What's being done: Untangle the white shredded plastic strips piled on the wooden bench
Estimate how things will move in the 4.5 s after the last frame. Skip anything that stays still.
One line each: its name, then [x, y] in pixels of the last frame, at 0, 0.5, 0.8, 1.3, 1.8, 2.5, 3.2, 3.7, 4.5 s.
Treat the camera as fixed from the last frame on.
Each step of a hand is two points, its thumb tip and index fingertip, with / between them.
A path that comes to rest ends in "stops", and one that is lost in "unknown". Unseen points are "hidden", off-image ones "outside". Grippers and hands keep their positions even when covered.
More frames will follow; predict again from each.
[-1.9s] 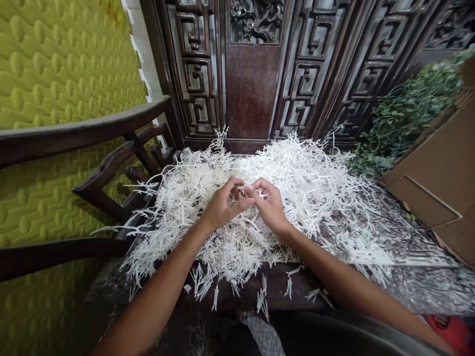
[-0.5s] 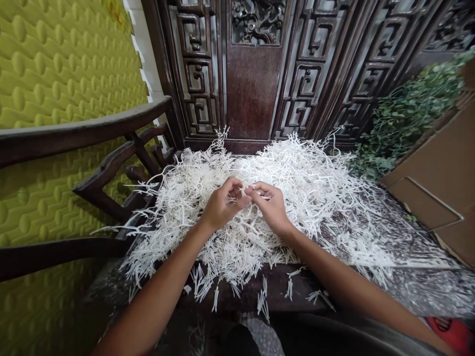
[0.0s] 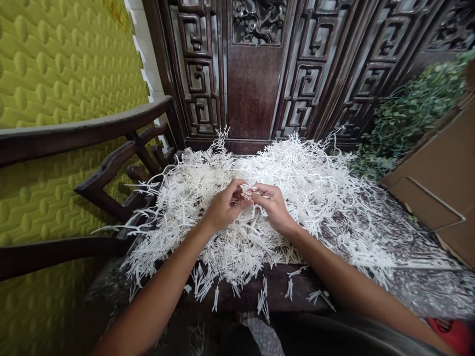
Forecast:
left hand: [251, 200]/[249, 186] [247, 193]/[249, 189] [247, 194]/[246, 193] [242, 189]/[240, 199] [233, 180]/[234, 194] [243, 189]/[241, 190] [237, 180]/[238, 187] [246, 194]/[242, 200] [239, 186]/[237, 194]
right hand: [248, 193]/[245, 196] [245, 192]/[241, 201] [244, 194]/[242, 197] [242, 194]/[237, 197] [240, 196]/[237, 202] [242, 194]/[239, 200] [257, 182]/[245, 184] unknown

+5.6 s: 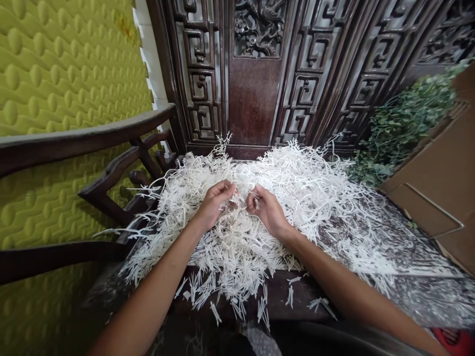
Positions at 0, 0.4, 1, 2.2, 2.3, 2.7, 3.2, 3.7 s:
tangled bunch of white plastic strips: [240, 200] [239, 201] [242, 203] [239, 203] [239, 203] [228, 204] [236, 202] [237, 202]
left hand: [237, 187]/[234, 192] [242, 190]/[240, 197] [244, 196]/[243, 199] [245, 195]/[244, 202] [245, 194]/[243, 201] [225, 181]/[223, 186] [240, 189]/[236, 196] [243, 191]/[240, 196]
right hand: [258, 186]/[250, 203] [237, 206]/[240, 206] [240, 204]/[241, 211] [244, 198]/[248, 212] [246, 197]/[248, 211] [248, 194]/[242, 207] [238, 203]/[238, 201] [242, 198]/[241, 206]

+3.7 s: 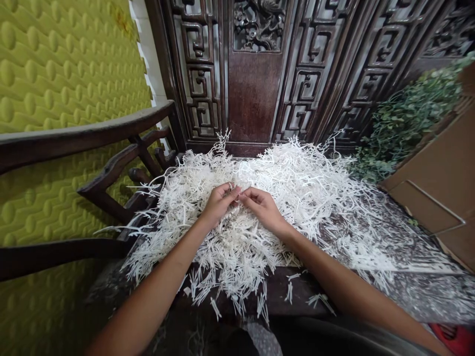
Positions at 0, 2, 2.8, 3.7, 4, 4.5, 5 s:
tangled bunch of white plastic strips: [237, 200] [233, 203] [239, 200] [234, 199] [235, 196] [244, 196] [246, 196]
left hand: [243, 188]/[240, 194] [234, 182]/[233, 190] [244, 193]/[243, 198] [222, 179]/[238, 171] [228, 184]/[239, 176] [247, 195]/[245, 190] [247, 193]/[242, 204]
right hand: [242, 196]/[241, 203] [247, 196]/[256, 212] [246, 193]/[244, 192] [236, 202]/[237, 193] [248, 190]/[245, 193] [254, 185]/[257, 191] [249, 189]/[250, 196]

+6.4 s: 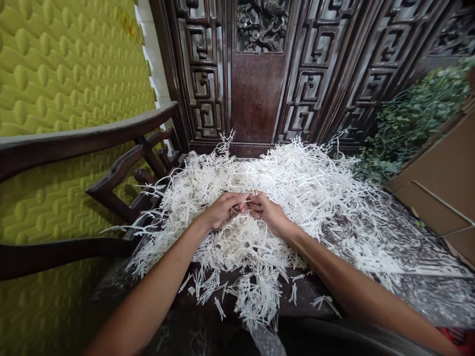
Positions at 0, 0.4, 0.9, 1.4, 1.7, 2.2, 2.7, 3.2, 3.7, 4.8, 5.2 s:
tangled bunch of white plastic strips: [246, 212] [245, 202] [252, 199] [253, 192] [252, 196] [250, 197] [247, 197] [249, 199] [249, 202] [244, 212] [242, 209]
left hand: [246, 195]/[239, 209] [237, 185]/[234, 192] [253, 207]/[249, 200] [242, 190]/[242, 190] [244, 213]/[245, 207] [238, 192]/[239, 191] [232, 185]/[245, 187] [244, 200]/[244, 194] [245, 200]/[243, 196] [246, 202]/[242, 197] [239, 190]/[236, 187]

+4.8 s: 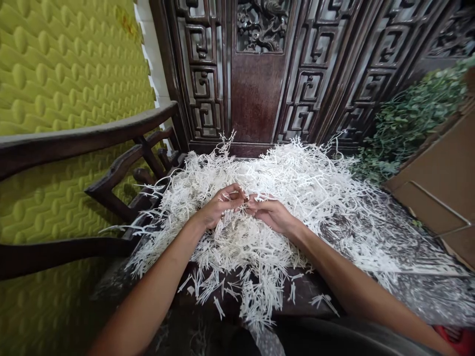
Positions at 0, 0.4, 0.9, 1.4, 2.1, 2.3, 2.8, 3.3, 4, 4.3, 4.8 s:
tangled bunch of white plastic strips: [243, 212] [241, 208] [244, 203] [241, 207] [245, 200] [244, 199] [248, 194] stops
left hand: [246, 201]/[242, 197] [238, 189]/[236, 187] [248, 193]/[245, 180] unknown
right hand: [249, 205]/[247, 208] [260, 194]/[269, 199] [243, 204]/[240, 201] [248, 203]/[246, 206] [241, 209]/[240, 200] [243, 203]/[240, 200] [251, 190]/[250, 189] [253, 191]/[251, 191] [257, 198]/[251, 191] [257, 199]/[251, 192] [254, 193]/[248, 183]

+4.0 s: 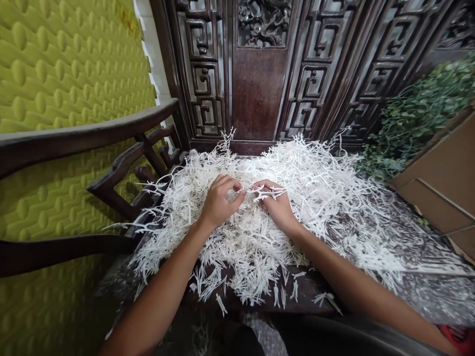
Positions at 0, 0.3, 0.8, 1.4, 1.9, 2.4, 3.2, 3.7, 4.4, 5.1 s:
left hand: [245, 192]/[244, 193] [246, 193]/[244, 194] [240, 182]/[241, 184] [244, 185]/[246, 186] [248, 191]/[246, 187] [247, 194]/[246, 187] [244, 187]/[245, 180] [243, 183]/[243, 188] [250, 191]/[246, 190] [251, 194]/[243, 201]
right hand: [258, 196]/[253, 190] [259, 197]/[253, 191] [256, 192]/[249, 182] [249, 194]/[247, 188] [252, 193]/[250, 190] [255, 195]/[250, 188] [254, 191]/[245, 182] [248, 196]/[246, 186] [252, 193]/[252, 194] [252, 196]/[253, 204]

